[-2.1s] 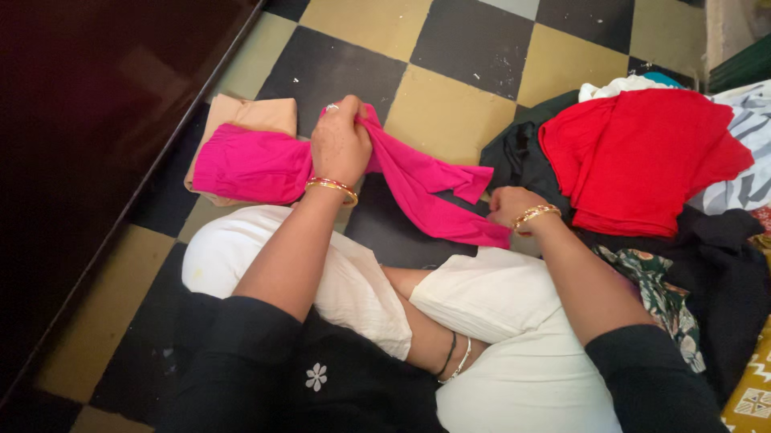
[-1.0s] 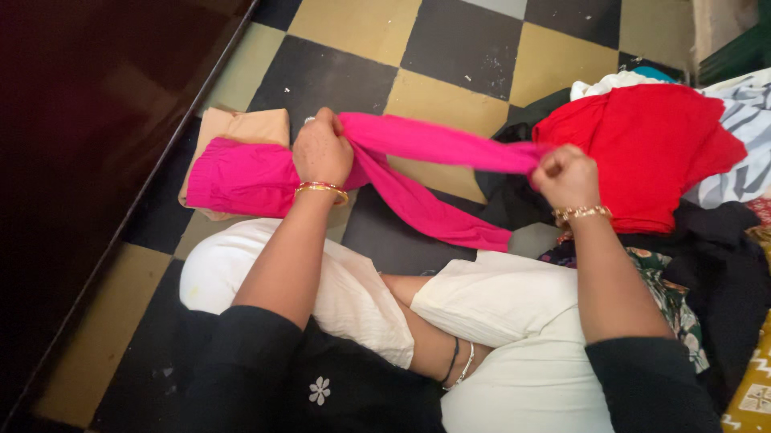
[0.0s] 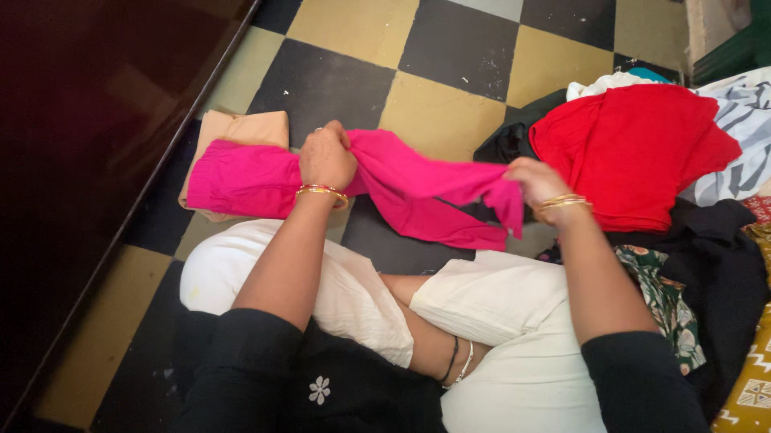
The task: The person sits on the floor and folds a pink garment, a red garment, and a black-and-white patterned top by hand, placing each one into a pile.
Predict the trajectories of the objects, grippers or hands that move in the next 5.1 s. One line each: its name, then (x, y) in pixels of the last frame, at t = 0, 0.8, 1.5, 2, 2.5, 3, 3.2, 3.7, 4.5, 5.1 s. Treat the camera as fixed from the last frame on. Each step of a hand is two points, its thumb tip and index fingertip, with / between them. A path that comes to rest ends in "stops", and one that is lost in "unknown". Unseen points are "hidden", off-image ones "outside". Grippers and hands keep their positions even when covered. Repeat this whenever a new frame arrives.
pink leggings: (365, 168) (368, 171) (365, 167) (362, 168) (360, 164) (357, 163) (356, 163) (362, 161) (459, 202) (431, 192)
left hand: (340, 149)/(345, 144) (342, 145)/(343, 139) (332, 137)/(330, 132) (328, 129)/(321, 124) (331, 130)/(324, 123) (324, 129)/(316, 124) (323, 129)/(316, 125) (324, 122)/(318, 120) (416, 201)/(403, 182) (378, 168)/(356, 152)
right hand: (502, 176)/(501, 178) (472, 232)/(469, 215) (471, 239)/(469, 231) (507, 241)/(502, 237) (486, 196)/(481, 184) (486, 223)/(476, 215) (470, 238)/(466, 226) (501, 187)/(501, 182) (724, 155)/(722, 150) (514, 169)/(493, 153)

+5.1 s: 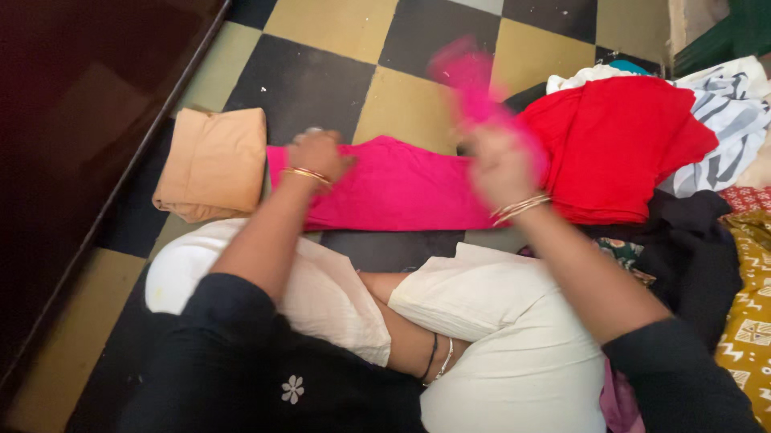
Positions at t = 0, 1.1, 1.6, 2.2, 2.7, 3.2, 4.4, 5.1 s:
pink leggings: (410, 186) (387, 183) (387, 184) (392, 181) (436, 179) (416, 181) (375, 178) (385, 85)
left hand: (354, 163)/(333, 147) (364, 164)/(359, 165) (340, 184)/(320, 176) (317, 177)/(284, 151) (423, 231)/(419, 181) (412, 133)/(416, 149) (347, 179)/(329, 177) (371, 129)/(361, 112)
right hand: (492, 162)/(472, 147) (482, 187)/(479, 175) (495, 187)/(517, 189) (497, 168)/(498, 163) (530, 164)/(539, 168) (472, 143)/(477, 143) (397, 209)/(402, 168) (428, 186)/(435, 169)

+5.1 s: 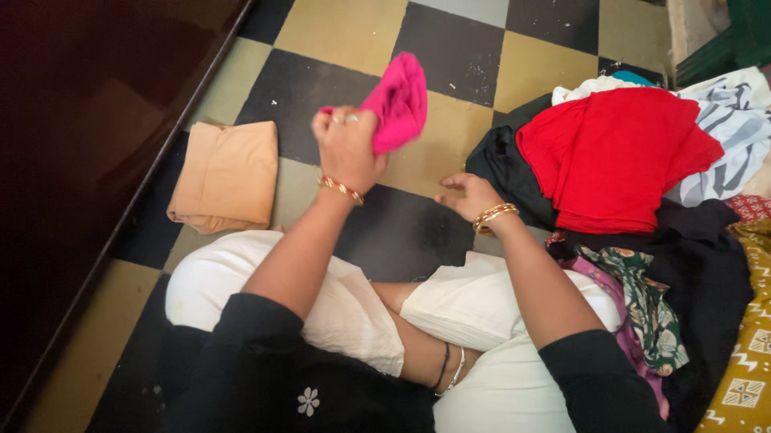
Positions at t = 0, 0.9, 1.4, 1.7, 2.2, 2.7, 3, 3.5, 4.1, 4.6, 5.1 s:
pink leggings: (395, 105) (385, 171) (393, 169) (385, 184) (385, 186) (348, 147) (262, 128) (239, 180) (213, 179) stops
red garment: (612, 156) (612, 156) (612, 156) (612, 156) (612, 156) (612, 156) (612, 156) (612, 156) (612, 156) (614, 151) (628, 151)
folded beige garment: (225, 174) (225, 174) (225, 174) (225, 174) (225, 174) (225, 174) (225, 174) (225, 174) (256, 131) (250, 127) (250, 127)
left hand: (383, 147)/(373, 131) (377, 214)/(384, 196) (393, 182)/(393, 178) (396, 244)/(396, 217) (401, 223)/(399, 213) (327, 109)/(326, 98) (219, 137)/(220, 119) (240, 250)/(236, 209) (268, 222)/(268, 163) (332, 193)/(322, 140) (406, 241)/(400, 212)
right hand: (437, 200)/(444, 183) (438, 214)/(440, 200) (441, 210)/(446, 200) (445, 213)/(445, 199) (446, 217)/(447, 203) (452, 217)/(456, 204) (455, 219)/(458, 206) (450, 226)/(454, 211) (446, 228)/(450, 213) (543, 199)/(559, 184) (601, 188)/(608, 179)

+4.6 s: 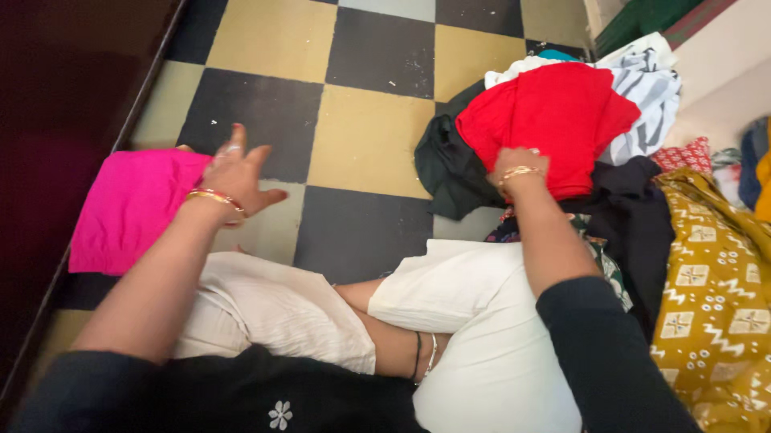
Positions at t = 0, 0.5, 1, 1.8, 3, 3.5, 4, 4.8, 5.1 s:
red garment: (545, 124) (562, 123) (386, 182) (368, 192) (360, 169) (460, 169) (433, 161) (384, 179) (391, 179)
left hand: (284, 199)/(266, 148) (366, 237)/(357, 209) (353, 177)/(373, 201) (328, 167)/(334, 133) (381, 207)/(391, 192) (333, 197)/(311, 198) (258, 155)/(249, 141) (268, 206)/(235, 189) (274, 185)/(268, 182)
right hand: (492, 178)/(505, 162) (545, 161)/(550, 152) (400, 214)/(382, 187) (403, 165)/(397, 151) (407, 154)/(400, 142) (609, 124)/(650, 121) (582, 122)/(604, 113) (508, 155)/(505, 145) (534, 152)/(534, 144)

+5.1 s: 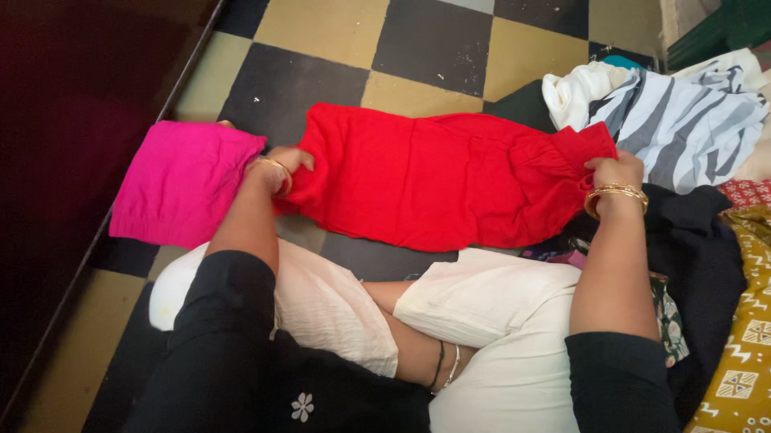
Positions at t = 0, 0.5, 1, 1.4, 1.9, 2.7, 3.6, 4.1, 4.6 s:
red garment: (434, 177) (410, 170) (372, 182) (424, 182) (428, 185) (418, 182) (392, 181) (416, 177) (430, 176)
left hand: (310, 168)/(303, 164) (200, 131)/(214, 107) (166, 114)/(138, 82) (387, 121)/(364, 60) (393, 222)/(371, 190) (417, 242)/(416, 228) (323, 193)/(311, 187) (414, 180)/(396, 135) (409, 160)/(400, 140)
right hand: (589, 165)/(590, 155) (621, 149)/(632, 143) (584, 178)/(586, 174) (571, 167)/(571, 158) (570, 173)/(573, 169) (533, 146)/(541, 134) (448, 191)/(471, 167) (429, 135)/(415, 153) (455, 144)/(454, 133)

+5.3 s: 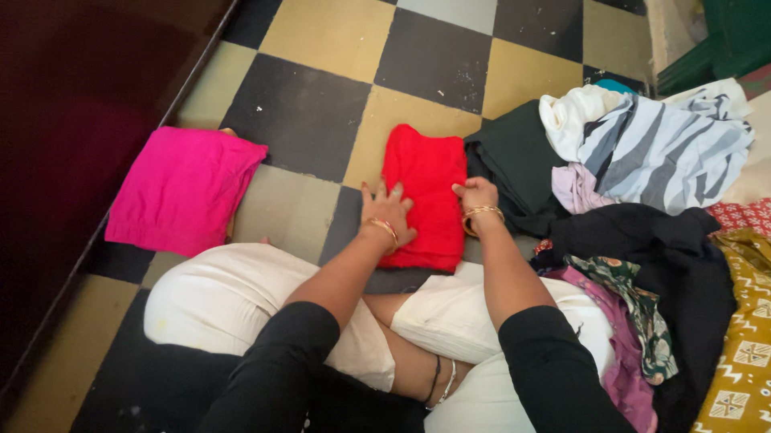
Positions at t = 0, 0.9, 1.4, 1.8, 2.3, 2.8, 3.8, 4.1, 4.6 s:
red garment: (425, 198) (420, 191) (419, 189) (421, 190) (410, 201) (319, 128) (168, 171) stops
left hand: (414, 234)/(408, 204) (408, 230)/(406, 185) (405, 231)/(403, 188) (404, 205)/(375, 173) (393, 200)/(391, 182) (301, 121)/(293, 88) (248, 193)/(211, 161) (168, 166)/(163, 146) (212, 183)/(204, 166)
right hand: (454, 186)/(461, 189) (455, 175)/(458, 156) (439, 219)/(445, 218) (439, 200)/(457, 198) (429, 203)/(428, 196) (442, 192)/(446, 193) (426, 210)/(431, 209) (425, 211)/(430, 209) (420, 216)/(427, 213)

